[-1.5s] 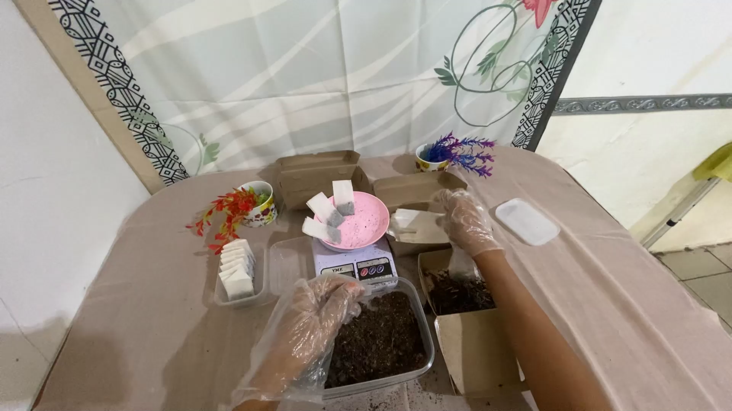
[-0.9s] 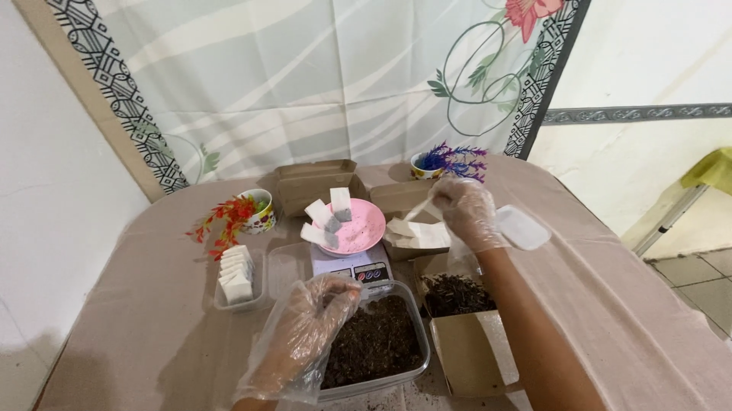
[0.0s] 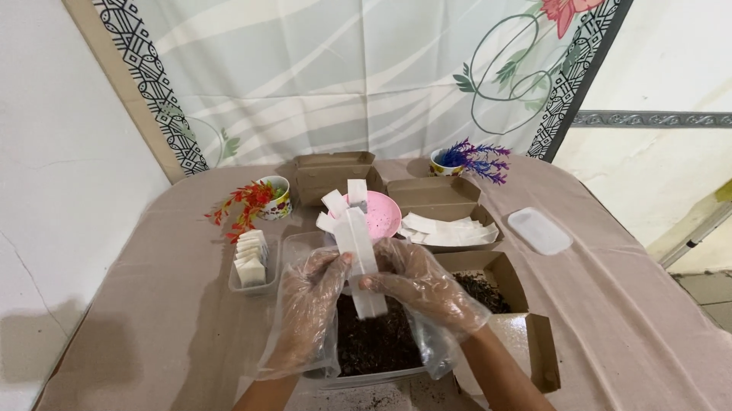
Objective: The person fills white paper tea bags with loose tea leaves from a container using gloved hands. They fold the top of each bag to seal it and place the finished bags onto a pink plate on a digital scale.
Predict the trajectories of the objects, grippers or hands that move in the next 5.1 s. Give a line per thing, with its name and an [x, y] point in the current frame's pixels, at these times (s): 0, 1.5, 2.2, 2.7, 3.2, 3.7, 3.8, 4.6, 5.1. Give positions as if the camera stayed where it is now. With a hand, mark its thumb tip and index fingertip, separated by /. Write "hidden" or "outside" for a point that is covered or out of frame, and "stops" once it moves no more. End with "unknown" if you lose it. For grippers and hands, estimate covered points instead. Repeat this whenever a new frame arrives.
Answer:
white paper tea bag: [360, 263] [364, 264] [374, 261] [371, 266] [365, 265] [374, 294] [371, 297] [372, 261] [372, 263]
left hand: [348, 259]/[358, 255] [344, 244]/[345, 250] [365, 259]/[362, 262] [373, 249]/[375, 253] [362, 242]/[362, 248] [370, 274]/[370, 280] [370, 277]/[369, 278] [368, 269]/[373, 257] [369, 268]/[372, 262]
right hand: [358, 279]/[349, 272] [363, 276]/[355, 267] [367, 261]/[382, 256] [375, 255]/[384, 260] [371, 295]/[381, 288] [372, 285]/[372, 276] [373, 283]/[372, 278] [379, 270]/[375, 267] [379, 271]/[374, 269]

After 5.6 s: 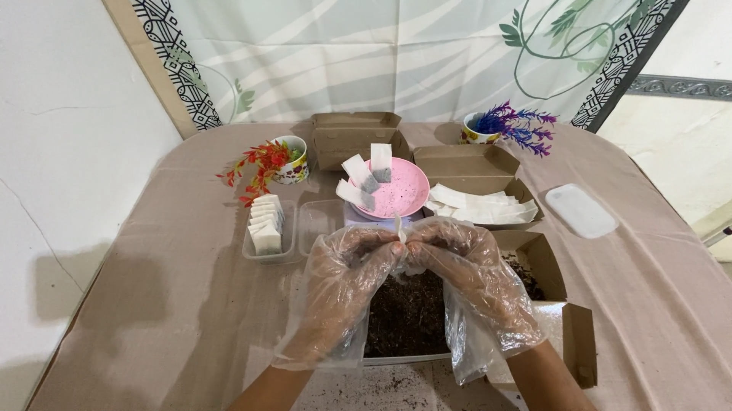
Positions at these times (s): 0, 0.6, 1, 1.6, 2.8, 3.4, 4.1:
white paper tea bag: [400, 236] [401, 239] [400, 238] [409, 240] [399, 244] [402, 237] [418, 235]
left hand: [402, 247]/[404, 239] [398, 247]/[401, 239] [395, 249]/[397, 237] [396, 251]/[378, 201] [419, 262]/[410, 251] [400, 251]/[403, 247] [403, 247]/[408, 243]
right hand: [410, 248]/[399, 241] [414, 244]/[405, 244] [407, 254]/[406, 243] [431, 241]/[435, 233] [425, 228]/[421, 217] [413, 257]/[412, 253] [411, 264]/[412, 253]

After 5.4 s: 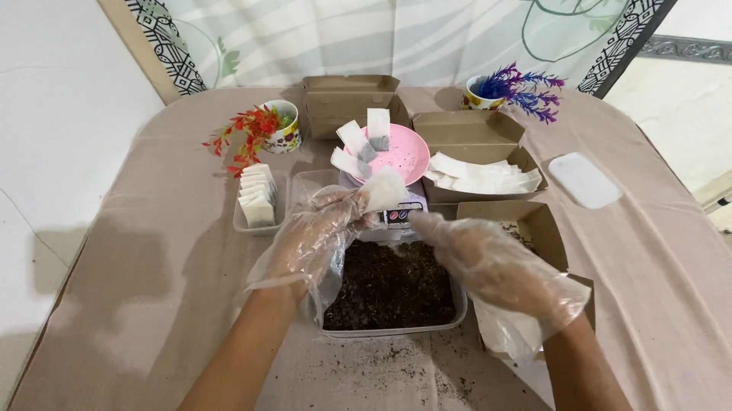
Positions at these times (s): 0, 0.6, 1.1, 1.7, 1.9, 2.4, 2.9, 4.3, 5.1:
white paper tea bag: [383, 191] [380, 186] [383, 188] [379, 188] [380, 187] [379, 186] [379, 187] [381, 188] [386, 230]
left hand: [365, 197]/[370, 197] [359, 196]/[366, 195] [362, 200]/[364, 199] [358, 200]/[361, 197] [357, 201]/[361, 198] [361, 196]/[362, 193] [361, 198]/[363, 198] [360, 202]/[362, 198] [369, 226]/[370, 233]
right hand: [451, 249]/[416, 222] [420, 265]/[411, 262] [402, 273]/[402, 264] [427, 275]/[420, 275] [426, 262]/[419, 264] [407, 265]/[406, 267] [405, 254]/[396, 251] [412, 272]/[400, 273] [416, 242]/[403, 230]

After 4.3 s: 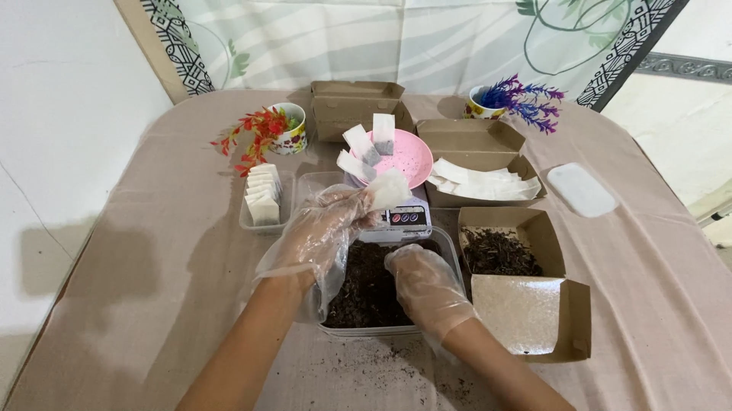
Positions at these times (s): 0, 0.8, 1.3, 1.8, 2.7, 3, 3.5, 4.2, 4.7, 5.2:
white paper tea bag: [388, 191] [390, 232] [397, 244] [399, 245] [385, 228] [389, 233] [396, 241] [406, 234] [397, 230] [388, 229]
left hand: [367, 204]/[369, 200] [375, 228]/[374, 235] [382, 249]/[383, 253] [380, 247]/[381, 251] [376, 239]/[371, 241] [377, 236]/[374, 242] [375, 244]/[380, 245] [391, 259]/[393, 240] [394, 250]/[393, 243] [387, 237]/[388, 239]
right hand: [414, 275]/[402, 276] [422, 243]/[408, 231] [428, 220]/[418, 220] [416, 246]/[411, 239] [399, 280]/[397, 269] [424, 258]/[417, 250] [421, 243]/[410, 234] [417, 240]/[418, 233] [417, 243]/[422, 244] [401, 251]/[404, 248]

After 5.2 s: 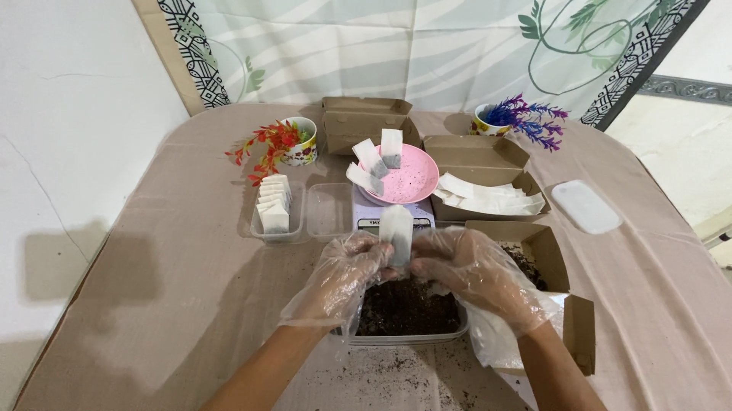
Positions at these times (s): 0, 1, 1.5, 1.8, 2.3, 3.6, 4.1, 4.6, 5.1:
left hand: [395, 244]/[395, 246] [393, 245]/[393, 244] [384, 237]/[389, 237] [380, 241]/[382, 238] [380, 240]/[382, 237] [389, 232]/[384, 229] [392, 232]/[384, 225] [392, 246]/[397, 222] [398, 242]/[403, 237]
right hand: [408, 257]/[410, 255] [412, 243]/[411, 225] [407, 241]/[405, 220] [401, 232]/[400, 211] [396, 235]/[396, 210] [388, 226]/[396, 224] [409, 231]/[404, 214] [413, 230]/[404, 222] [410, 238]/[408, 220]

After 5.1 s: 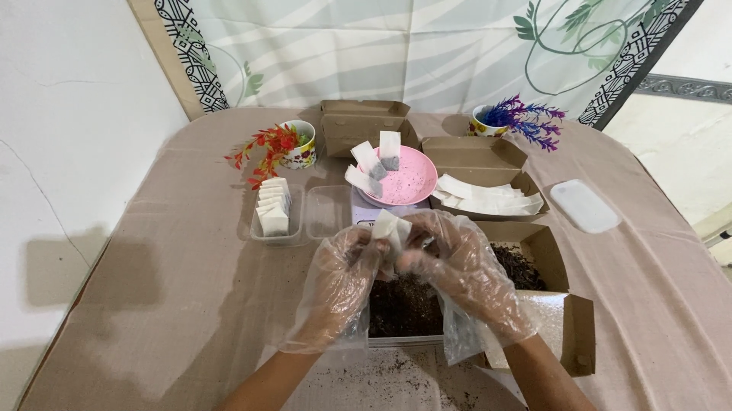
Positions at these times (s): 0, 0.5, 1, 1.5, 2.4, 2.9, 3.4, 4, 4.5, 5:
white paper tea bag: [391, 234] [396, 237] [403, 249] [417, 229] [407, 148] stops
white paper tea bag: hidden hidden hidden hidden hidden hidden hidden [484, 153] [466, 176] [441, 182]
left hand: [396, 243]/[400, 238] [411, 257]/[408, 253] [411, 272]/[416, 262] [382, 251]/[390, 256] [375, 248]/[386, 245] [369, 227]/[386, 261] [402, 267]/[395, 217] [401, 256]/[401, 229] [399, 257]/[400, 232] [408, 256]/[394, 215]
right hand: [407, 239]/[406, 221] [390, 249]/[395, 220] [414, 235]/[411, 237] [414, 198]/[424, 220] [433, 121]/[423, 121] [456, 214]/[430, 201] [447, 196]/[466, 197] [489, 156]/[491, 158] [477, 170]/[474, 179] [454, 195]/[453, 200]

